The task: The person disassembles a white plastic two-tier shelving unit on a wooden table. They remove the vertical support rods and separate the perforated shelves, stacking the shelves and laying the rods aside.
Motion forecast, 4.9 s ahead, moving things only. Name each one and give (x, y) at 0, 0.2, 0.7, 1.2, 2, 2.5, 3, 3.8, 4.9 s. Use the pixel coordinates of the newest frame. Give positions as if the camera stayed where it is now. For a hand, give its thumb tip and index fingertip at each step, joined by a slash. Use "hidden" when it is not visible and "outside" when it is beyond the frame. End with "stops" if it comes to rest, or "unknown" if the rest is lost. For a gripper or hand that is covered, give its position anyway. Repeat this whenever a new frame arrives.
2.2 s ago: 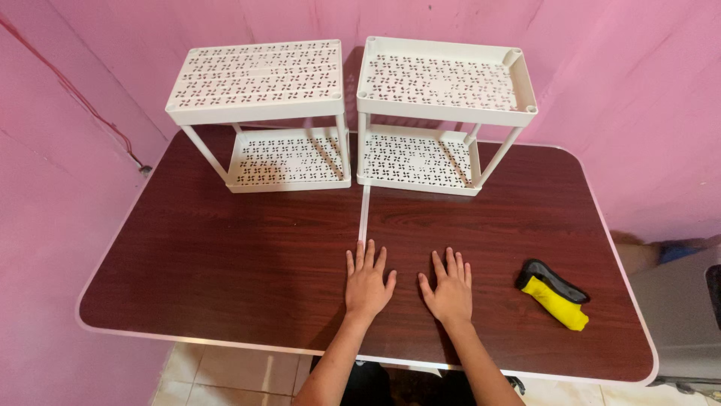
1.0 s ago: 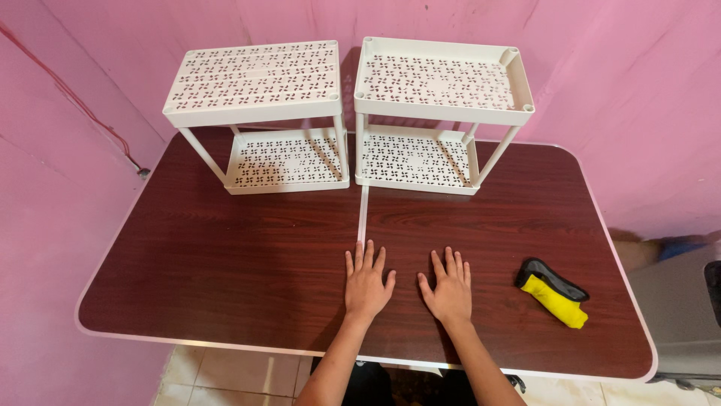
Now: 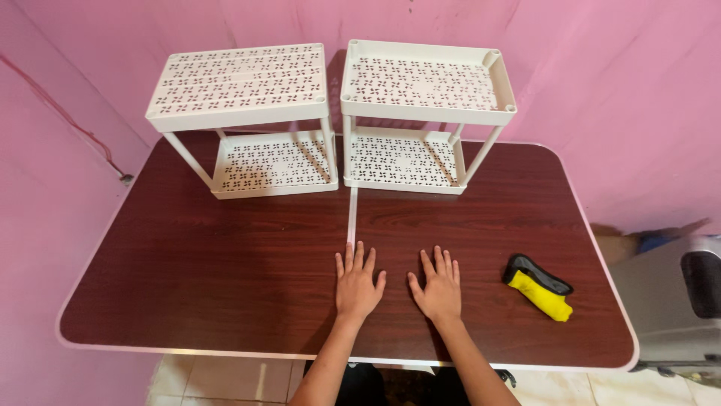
white plastic two-tier shelf unit: (417, 118) (417, 118) (417, 118) (417, 118) (423, 128) (414, 176) (394, 221) (398, 215) (419, 212)
white plastic support rod: (347, 147) (347, 147) (347, 147) (347, 147) (351, 146) (331, 202) (301, 264) (306, 262) (424, 225)
white plastic support rod: (482, 155) (482, 155) (482, 155) (482, 155) (484, 168) (481, 224) (471, 273) hidden (395, 296)
left hand: (383, 272)/(371, 249) (384, 271)/(371, 249) (383, 272)/(370, 250) (375, 225)/(365, 209) (355, 150)/(350, 138) (333, 206)/(332, 197) (306, 263)/(304, 251) (316, 280)/(315, 265) (356, 234)/(355, 216)
right hand: (410, 275)/(426, 251) (410, 274)/(426, 250) (411, 275)/(425, 253) (452, 228)/(467, 208) (497, 144)/(501, 140) (496, 205)/(499, 197) (486, 250)/(498, 232) (408, 251)/(410, 235) (488, 272)/(501, 261)

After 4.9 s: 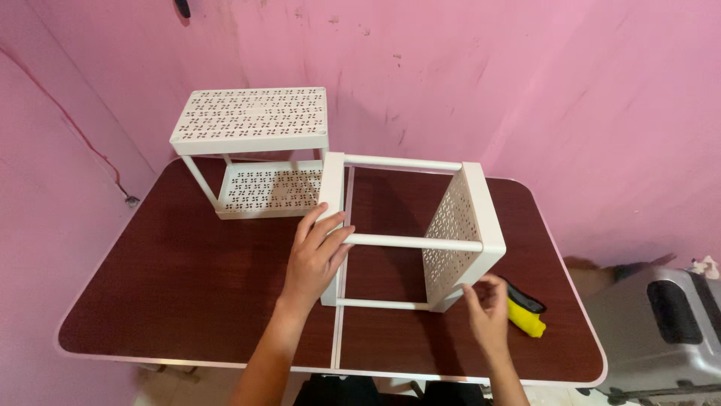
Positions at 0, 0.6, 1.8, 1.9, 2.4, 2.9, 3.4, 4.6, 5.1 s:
white plastic two-tier shelf unit: (406, 231) (411, 222) (398, 217) (398, 218) (404, 219) (399, 221) (397, 224) (403, 218) (401, 218)
white plastic support rod: (383, 304) (382, 302) (372, 302) (369, 302) (385, 298) (393, 301) (400, 303) (411, 298) (390, 293)
left hand: (352, 246)/(352, 230) (346, 246)/(342, 218) (338, 252)/(328, 223) (338, 249)/(330, 223) (366, 257)/(355, 218) (473, 252)/(473, 238) (478, 250)/(474, 238) (469, 242)/(470, 230) (463, 242)/(453, 253)
right hand: (465, 289)/(477, 279) (351, 243)/(349, 224) (326, 251)/(350, 240) (330, 247)/(348, 233) (464, 250)/(463, 213) (489, 262)/(499, 217) (477, 255)/(497, 217) (476, 255)/(498, 219) (486, 252)/(486, 215)

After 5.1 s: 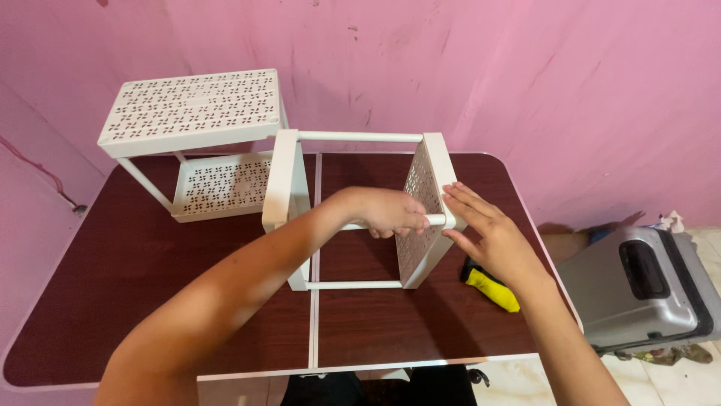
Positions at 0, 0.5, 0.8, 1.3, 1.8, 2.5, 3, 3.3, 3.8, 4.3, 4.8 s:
white plastic support rod: (363, 223) (364, 232) (361, 231) (362, 225) (361, 223) (356, 220) (304, 248) (254, 277) (201, 291) (210, 288) (204, 289)
white plastic support rod: (355, 285) (381, 289) (359, 289) (366, 287) (365, 284) (362, 283) (371, 277) (358, 276) stops
left hand: (423, 225)/(415, 237) (432, 235)/(412, 228) (441, 232)/(420, 236) (430, 233)/(412, 223) (432, 230)/(415, 226) (424, 228)/(408, 223) (372, 235)/(354, 230) (289, 267)/(295, 238) (219, 283)/(214, 271) (228, 283)/(207, 267) (221, 299)/(193, 278)
right hand: (444, 235)/(440, 196) (446, 239)/(446, 204) (443, 238)/(444, 204) (442, 235)/(446, 203) (442, 234)/(444, 201) (437, 231)/(441, 199) (441, 226)/(443, 198) (369, 281)/(363, 274) (263, 313)/(255, 296) (269, 320)/(263, 303) (340, 290)/(336, 271)

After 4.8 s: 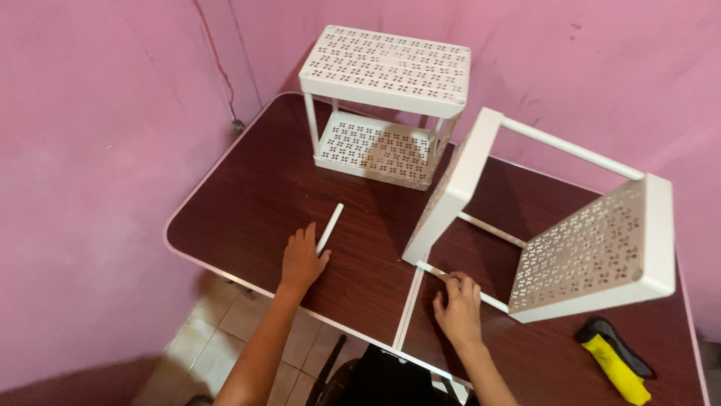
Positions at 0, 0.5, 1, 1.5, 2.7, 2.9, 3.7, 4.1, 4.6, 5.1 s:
white plastic two-tier shelf unit: (541, 220) (541, 220) (541, 220) (541, 220) (541, 220) (541, 220) (571, 239) (556, 266) (529, 273) (544, 267)
white plastic support rod: (323, 239) (332, 238) (394, 324) (549, 388) (620, 315) (621, 330) stops
white plastic support rod: (463, 286) (463, 286) (463, 286) (463, 286) (463, 286) (463, 286) (512, 324) (538, 324) (517, 320) (521, 320)
left hand: (328, 253)/(312, 224) (332, 253)/(327, 240) (389, 323)/(388, 313) (526, 393)/(535, 385) (461, 318)/(462, 314) (426, 301)/(404, 307) (452, 270)/(449, 223) (472, 290)/(463, 231) (457, 288)/(445, 236) (446, 306)/(463, 265)
right hand: (439, 296)/(442, 276) (447, 289)/(450, 269) (447, 333)/(447, 323) (512, 392)/(512, 368) (581, 334)/(594, 328) (537, 342)/(557, 318) (603, 329)/(609, 314) (630, 321)/(625, 303) (594, 314)/(589, 300) (507, 314)/(513, 289)

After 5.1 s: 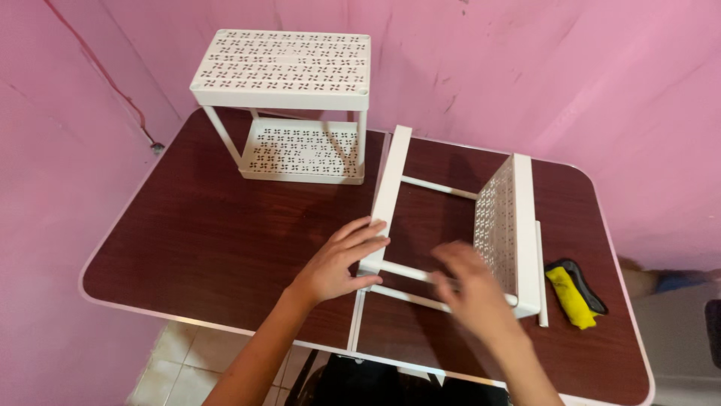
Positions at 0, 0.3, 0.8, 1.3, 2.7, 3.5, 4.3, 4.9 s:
white plastic two-tier shelf unit: (451, 228) (447, 225) (445, 228) (443, 224) (450, 232) (443, 222) stops
white plastic support rod: (445, 282) (443, 278) (444, 282) (446, 275) (448, 283) (434, 268) (435, 269) (424, 280)
left hand: (379, 284)/(388, 241) (378, 277)/(383, 238) (375, 272)/(383, 242) (374, 270)/(380, 238) (513, 301)/(512, 295) (514, 296)/(498, 308) (497, 299)/(492, 289) (462, 282)/(452, 289)
right hand: (435, 280)/(438, 255) (379, 270)/(384, 263) (378, 270)/(386, 260) (374, 269)/(397, 265) (528, 316)/(546, 282) (514, 310)/(530, 279) (514, 307)/(529, 278) (508, 302)/(521, 275)

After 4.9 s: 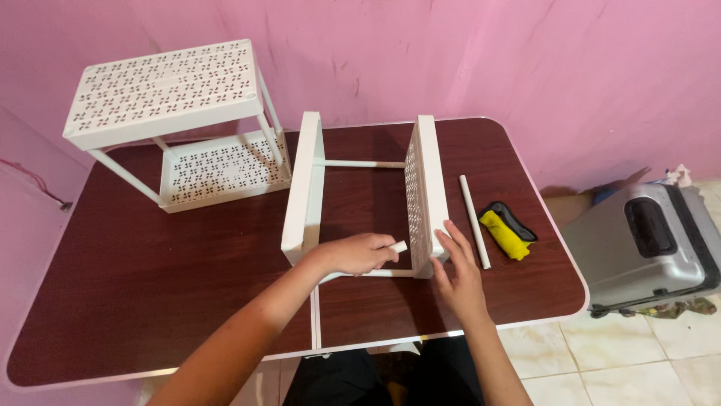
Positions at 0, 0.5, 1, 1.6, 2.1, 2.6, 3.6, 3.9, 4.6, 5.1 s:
white plastic two-tier shelf unit: (365, 201) (357, 200) (357, 200) (357, 200) (357, 200) (357, 200) (376, 193) (385, 200) (371, 195) (365, 197)
white plastic support rod: (474, 221) (474, 221) (474, 221) (457, 226) (466, 219) (465, 240) stops
white plastic support rod: (358, 263) (412, 279) (499, 261) (473, 216) (472, 212) (468, 220) hidden hidden (448, 263) (448, 263)
left hand: (393, 254)/(389, 263) (425, 238)/(428, 234) (498, 240)/(493, 219) (477, 262)/(464, 246) (482, 248)/(470, 239) (440, 300)/(439, 290) (312, 274)/(291, 239) (309, 265)/(283, 231) (287, 225)/(265, 188) (304, 225)/(291, 186)
right hand: (433, 260)/(436, 232) (437, 281)/(439, 252) (500, 312)/(499, 297) (472, 265)/(474, 253) (470, 267)/(481, 253) (470, 269)/(484, 258) (448, 244)/(451, 229) (462, 249)/(469, 226) (449, 202)/(458, 170) (381, 219)/(376, 180)

